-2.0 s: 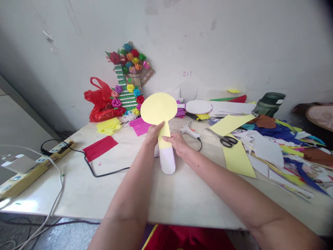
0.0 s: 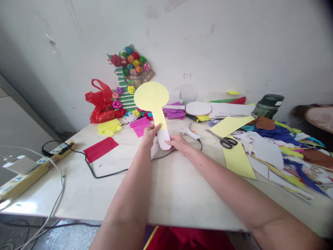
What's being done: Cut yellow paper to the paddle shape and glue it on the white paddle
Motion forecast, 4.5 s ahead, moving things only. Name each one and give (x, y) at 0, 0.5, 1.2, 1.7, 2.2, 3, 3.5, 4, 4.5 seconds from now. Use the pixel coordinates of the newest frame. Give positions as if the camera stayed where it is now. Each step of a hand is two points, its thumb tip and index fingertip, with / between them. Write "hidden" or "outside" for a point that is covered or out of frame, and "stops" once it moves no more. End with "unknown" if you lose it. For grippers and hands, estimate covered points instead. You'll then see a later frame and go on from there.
yellow and white paper paddle: (157, 110) (159, 110) (167, 103) (157, 100) (151, 104) (156, 103) (154, 103) (149, 104) (152, 106)
left hand: (162, 124)/(160, 128) (163, 126)/(163, 129) (160, 120)/(173, 129) (152, 120)/(169, 124) (149, 119)/(163, 121) (153, 120)/(168, 124) (151, 120)/(167, 124) (148, 120)/(161, 121) (149, 120)/(161, 122)
right hand: (165, 142)/(163, 141) (164, 140)/(163, 140) (166, 136)/(166, 136) (165, 138)/(166, 141) (164, 141)/(163, 142) (162, 138)/(161, 139) (163, 138)/(160, 138) (173, 131)/(170, 132) (190, 138)/(191, 130)

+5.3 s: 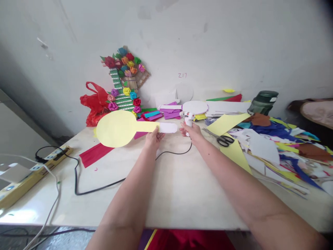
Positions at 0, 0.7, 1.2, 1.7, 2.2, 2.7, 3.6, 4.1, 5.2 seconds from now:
yellow and white paper paddle: (133, 128) (135, 128) (139, 137) (143, 137) (138, 143) stops
white hot glue gun: (188, 120) (187, 122) (186, 123) (189, 122) (187, 124) (187, 123) (182, 126) stops
left hand: (158, 127)/(157, 127) (160, 130)/(161, 132) (165, 136)/(161, 130) (171, 141)/(171, 132) (167, 142)/(163, 133) stops
right hand: (181, 124)/(183, 123) (182, 128)/(182, 125) (180, 126)/(181, 127) (182, 126)/(184, 127) (180, 126)/(183, 130) (184, 128)/(187, 129) (181, 132)/(184, 134) stops

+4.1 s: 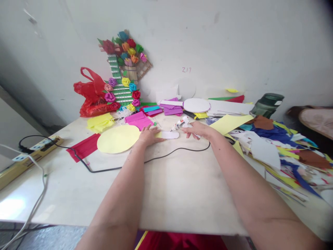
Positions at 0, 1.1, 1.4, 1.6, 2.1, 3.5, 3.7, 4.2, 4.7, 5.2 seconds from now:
white hot glue gun: (184, 124) (183, 124) (183, 124) (184, 122) (182, 115) (179, 125) (178, 125) (175, 125) (180, 125) (180, 125)
right hand: (181, 129)/(184, 132) (180, 129)/(183, 131) (180, 129)/(183, 131) (180, 127)/(183, 128) (180, 121)/(184, 124) (182, 127)/(181, 123) (182, 127)/(180, 123) (175, 127)/(173, 124) (147, 131)/(145, 129) (140, 127)/(142, 129)

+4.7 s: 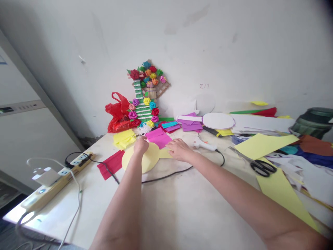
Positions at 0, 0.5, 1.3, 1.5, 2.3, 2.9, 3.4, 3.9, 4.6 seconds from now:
pink crepe paper stack: (159, 138) (159, 137) (168, 136) (170, 137) stops
black pen: hidden hidden (152, 132) (152, 132) (147, 134) (157, 126) (184, 138) (196, 142) (195, 142)
left hand: (146, 144)/(146, 139) (145, 144)/(145, 140) (132, 142)/(132, 138) (132, 142)/(133, 137) (146, 142)/(148, 142) (146, 136)/(147, 137) (178, 145)/(180, 150) (193, 151)/(193, 158) (192, 154)/(193, 160)
right hand: (169, 150)/(166, 147) (161, 145)/(162, 146) (161, 142)/(162, 142) (160, 142)/(162, 140) (155, 133)/(154, 134) (163, 122)/(164, 124) (191, 126)/(189, 130) (204, 126)/(200, 131) (209, 124)/(205, 126)

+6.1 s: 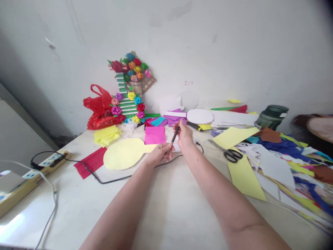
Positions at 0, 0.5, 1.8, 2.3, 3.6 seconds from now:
black pen: (175, 135) (174, 136) (167, 133) (170, 136) (173, 136)
left hand: (172, 144)/(174, 151) (171, 144)/(172, 151) (168, 143)/(170, 146) (170, 145)/(165, 151) (172, 142)/(170, 149)
right hand: (181, 120)/(178, 123) (178, 120)/(178, 125) (174, 124)/(170, 127) (174, 124)/(172, 128) (179, 121)/(175, 126)

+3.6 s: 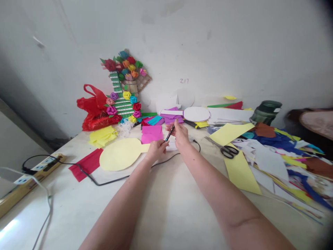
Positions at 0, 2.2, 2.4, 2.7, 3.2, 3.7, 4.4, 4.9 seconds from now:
black pen: (170, 134) hidden (143, 129) stops
right hand: (174, 119)/(171, 124) (140, 133)/(144, 132) (141, 133)/(145, 134) (139, 135)/(141, 135) (131, 142)/(133, 141) (135, 138)/(135, 136) (135, 140)/(136, 138) (137, 139)/(138, 138)

